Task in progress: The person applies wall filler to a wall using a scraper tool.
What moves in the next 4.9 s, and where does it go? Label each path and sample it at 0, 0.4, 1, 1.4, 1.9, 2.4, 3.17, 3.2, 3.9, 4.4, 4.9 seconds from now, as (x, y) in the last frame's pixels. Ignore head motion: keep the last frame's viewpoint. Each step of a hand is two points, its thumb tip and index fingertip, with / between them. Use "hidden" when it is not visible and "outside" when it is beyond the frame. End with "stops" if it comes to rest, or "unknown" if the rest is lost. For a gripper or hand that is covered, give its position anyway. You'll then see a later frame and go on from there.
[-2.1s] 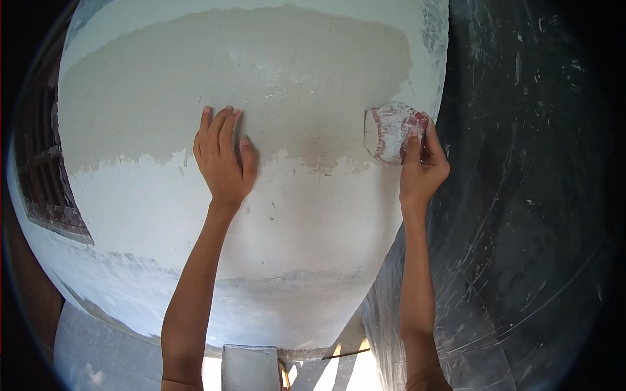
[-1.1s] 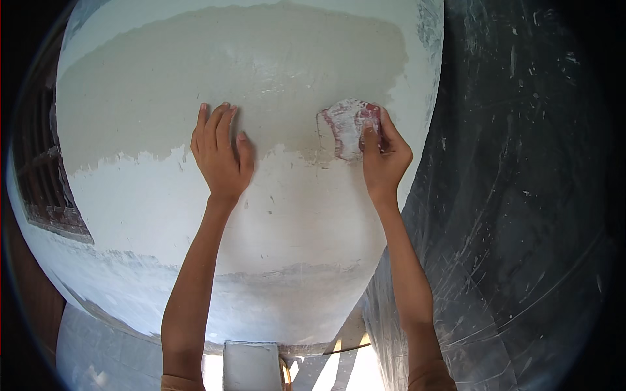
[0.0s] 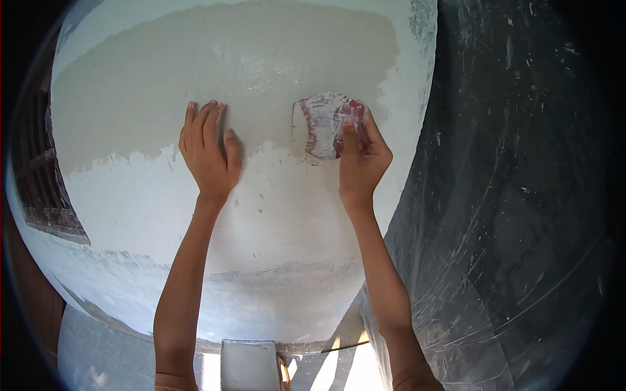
red plastic scraper smeared with filler: (328, 125) (367, 130) (328, 127) (372, 135) (342, 164) (280, 263) (256, 381) (255, 384) outside outside outside
left hand: (226, 131)/(220, 105) (225, 134)/(219, 107) (220, 133)/(215, 107) (220, 133)/(216, 107) (185, 162)/(183, 131) (158, 254)/(152, 232) (209, 377)/(203, 367) (210, 380)/(204, 370) outside/(226, 388) stops
right hand: (352, 123)/(366, 105) (386, 133)/(400, 119) (352, 126)/(366, 109) (388, 135)/(401, 122) (360, 164)/(377, 144) (293, 266)/(308, 246) (262, 380)/(263, 373) (260, 382)/(260, 375) outside/(249, 390) outside outside

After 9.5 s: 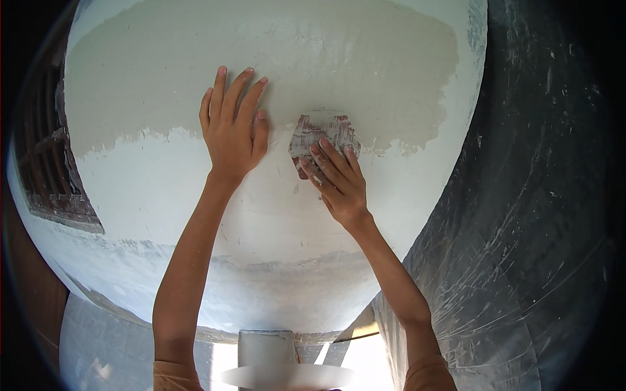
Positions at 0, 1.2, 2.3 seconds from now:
red plastic scraper smeared with filler: (324, 143) (337, 123) (402, 136)
right hand: (314, 173)/(302, 161) (356, 133)/(371, 102) (414, 141)/(428, 126)

